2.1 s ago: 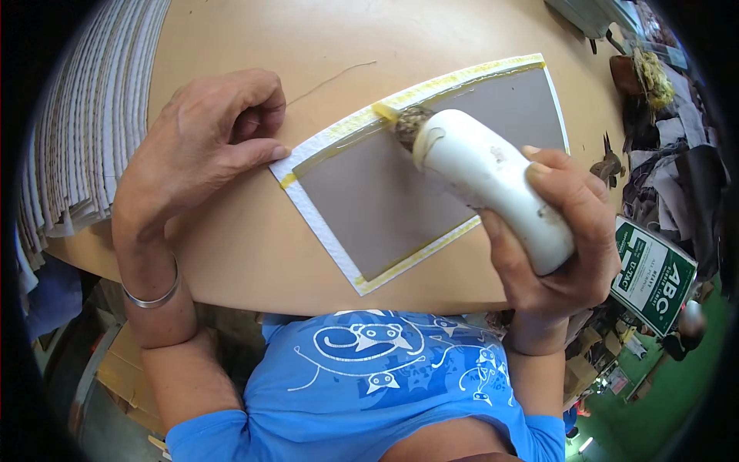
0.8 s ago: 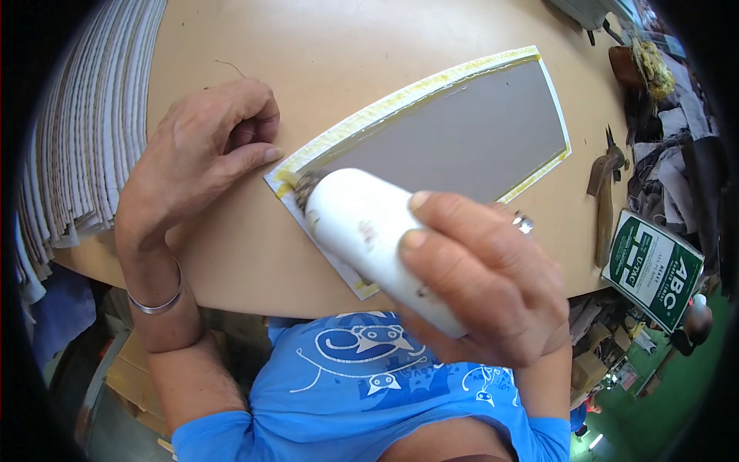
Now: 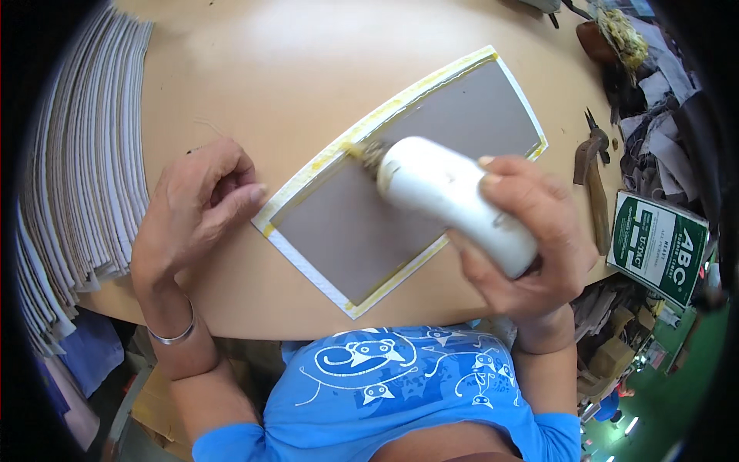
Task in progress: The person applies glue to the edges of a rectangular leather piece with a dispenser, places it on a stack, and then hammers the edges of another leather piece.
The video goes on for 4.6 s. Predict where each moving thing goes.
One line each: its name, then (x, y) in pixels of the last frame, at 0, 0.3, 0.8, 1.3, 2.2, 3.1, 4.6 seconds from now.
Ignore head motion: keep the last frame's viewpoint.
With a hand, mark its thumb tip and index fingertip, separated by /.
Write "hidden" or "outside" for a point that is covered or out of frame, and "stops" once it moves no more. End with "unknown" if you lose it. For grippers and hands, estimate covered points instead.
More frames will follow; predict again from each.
white glue bottle: (450, 199) (476, 175) (530, 125) (551, 104) (523, 131) (575, 92) (585, 104)
grey leather piece with white border: (398, 185) (394, 180) (402, 181) (404, 117) stops
left hand: (258, 204)/(236, 185) (299, 227)/(266, 173) (302, 228)/(274, 166) (299, 232)/(273, 172) (299, 223)/(274, 169) (238, 276)/(251, 226) (341, 388)/(403, 219)
right hand: (457, 225)/(491, 178) (486, 197)/(516, 152) (536, 152)/(565, 116) (561, 115)/(586, 96) (541, 152)/(567, 125) (613, 135)/(596, 114) (564, 139)/(608, 109)

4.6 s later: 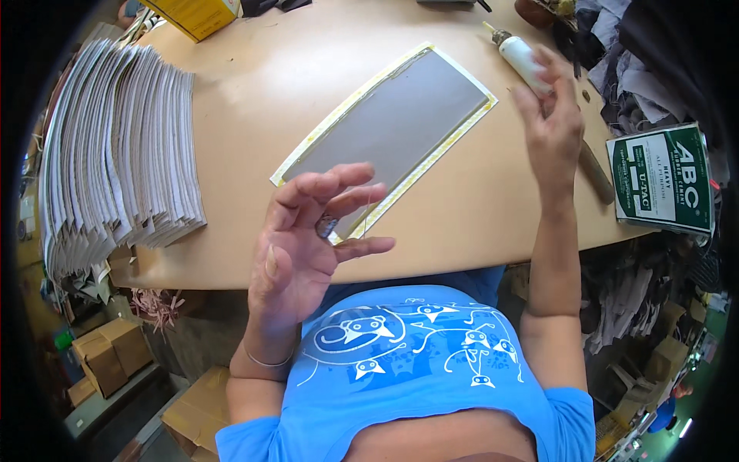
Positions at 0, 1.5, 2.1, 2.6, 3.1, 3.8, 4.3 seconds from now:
grey leather piece with white border: (387, 133) (387, 133) (387, 133) (387, 133) (394, 122) (394, 111) (273, 103)
left hand: (271, 256)/(335, 167) (257, 230)/(273, 197) (269, 218)/(279, 193) (271, 220)/(278, 199) (278, 202)/(287, 180) (332, 153)/(335, 133) (191, 161)/(195, 110)
right hand: (502, 95)/(531, 52) (555, 192)/(562, 171) (526, 178)/(531, 159) (519, 167)/(520, 146) (507, 76)/(488, 43) (508, 69)/(492, 37) (536, 88)/(526, 55)

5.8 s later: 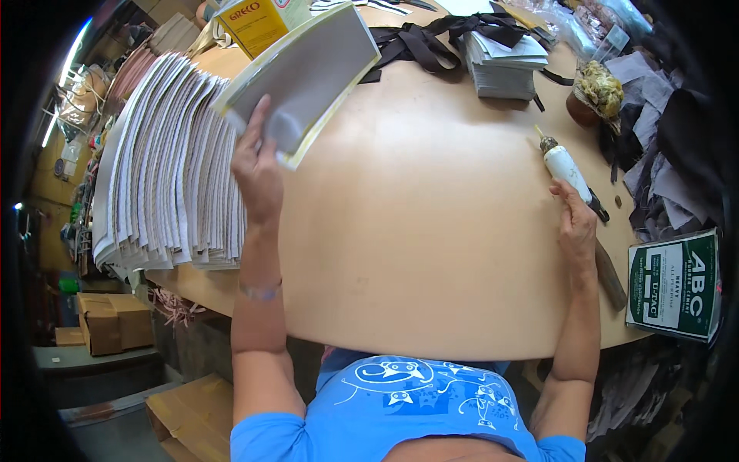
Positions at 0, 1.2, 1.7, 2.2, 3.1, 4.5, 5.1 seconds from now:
grey leather piece with white border: (303, 83) (288, 169) (281, 172) (284, 162) (331, 164) (344, 172) (342, 166)
bunch of black straps: (410, 49) (407, 14) (456, 29) (483, 31) stops
yellow tin can: (261, 21) (261, 21) (261, 21) (261, 21) (261, 21) (275, 46) (265, 53)
left hand: (273, 141)/(265, 99) (246, 267)/(234, 235) (243, 263)/(232, 233) (246, 248)/(235, 211) (310, 217)/(297, 182) (331, 242)/(338, 208) (328, 244)/(334, 211)
right hand: (563, 205)/(555, 179) outside (474, 36)/(455, 18) (467, 79)/(450, 63) (481, 220)/(472, 202) (287, 64)/(311, 39) (303, 21)/(313, 16)

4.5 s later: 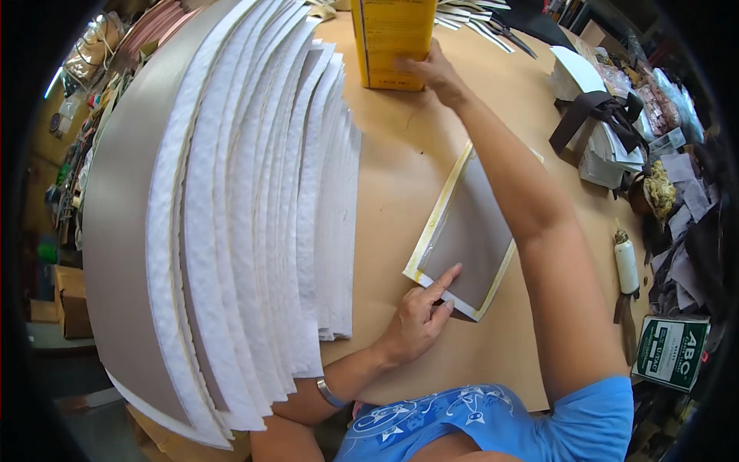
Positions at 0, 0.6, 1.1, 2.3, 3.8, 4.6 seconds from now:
grey leather piece with white border: (471, 231) (473, 225) (471, 215) (511, 125) (509, 139) (509, 139)
yellow tin can: (395, 40) (373, 42) (379, 33) (379, 33) (280, 15) (369, 64)
left hand: (446, 305)/(454, 268) (444, 307)/(449, 270) (434, 297)/(435, 260) (501, 174)/(485, 148) (344, 58)/(349, 47) (470, 212)/(470, 185)
right hand: (391, 65)/(415, 43) (423, 21)/(427, 18) (460, 72)/(453, 57) (546, 227)/(552, 239) (554, 253)/(558, 255) (551, 229)/(557, 239)

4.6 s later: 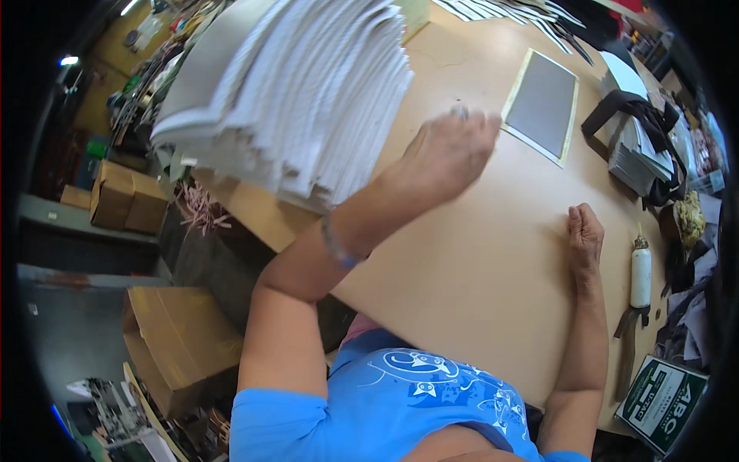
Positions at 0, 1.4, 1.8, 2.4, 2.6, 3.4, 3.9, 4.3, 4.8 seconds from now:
grey leather piece with white border: hidden (204, 125) (206, 126) (202, 117) (205, 119) (203, 118) (167, 161) hidden hidden
grey leather piece with white border: hidden hidden hidden (221, 134) (222, 130) (218, 204) (356, 326) (450, 299) (500, 305)
left hand: (482, 145)/(486, 124) (196, 135)/(193, 136) (185, 131)/(195, 128) (175, 133)/(181, 128) (184, 136)/(187, 130) (185, 142)/(184, 134) (314, 300)/(317, 255) (450, 264)/(451, 240) (508, 274)/(520, 254)
right hand: (569, 209)/(575, 222) (550, 222)/(558, 232) (315, 277)/(313, 265) (231, 152)/(237, 148) (229, 137)/(229, 143) (233, 262)/(239, 255) (382, 322)/(366, 302) (551, 288)/(561, 259) (619, 347)/(636, 329)

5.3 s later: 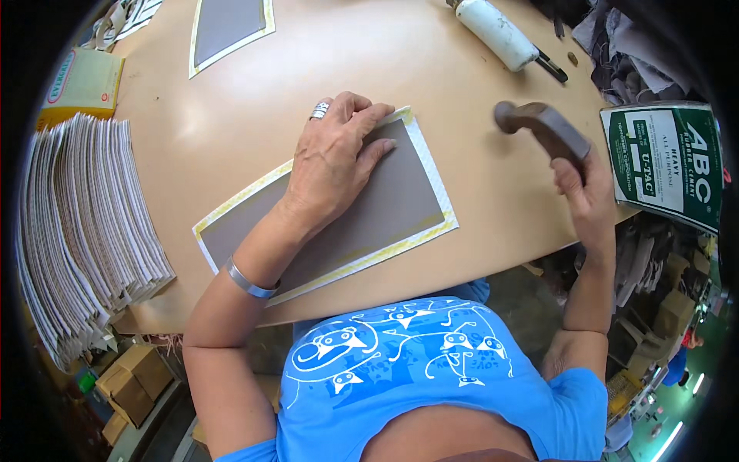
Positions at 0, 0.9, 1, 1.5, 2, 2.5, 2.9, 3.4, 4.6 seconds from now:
hammer with wooden handle: (560, 139) (482, 168) (483, 165) (470, 114) (456, 114) (450, 102) (433, 114) (477, 81) (403, 130)
left hand: (383, 142)/(384, 111) (388, 146)/(397, 119) (387, 146)/(398, 120) (382, 154)/(400, 118) (376, 149)/(384, 124) (356, 164)/(379, 130) (358, 163)/(368, 136) (343, 164)/(346, 130) (322, 173)/(322, 139)
right hand: (553, 161)/(553, 136) (486, 185)/(473, 141) (489, 181)/(478, 139) (475, 136)/(462, 93) (468, 136)/(453, 98) (465, 128)/(451, 93) (446, 139)/(429, 95) (484, 115)/(480, 77) (425, 150)/(391, 106)

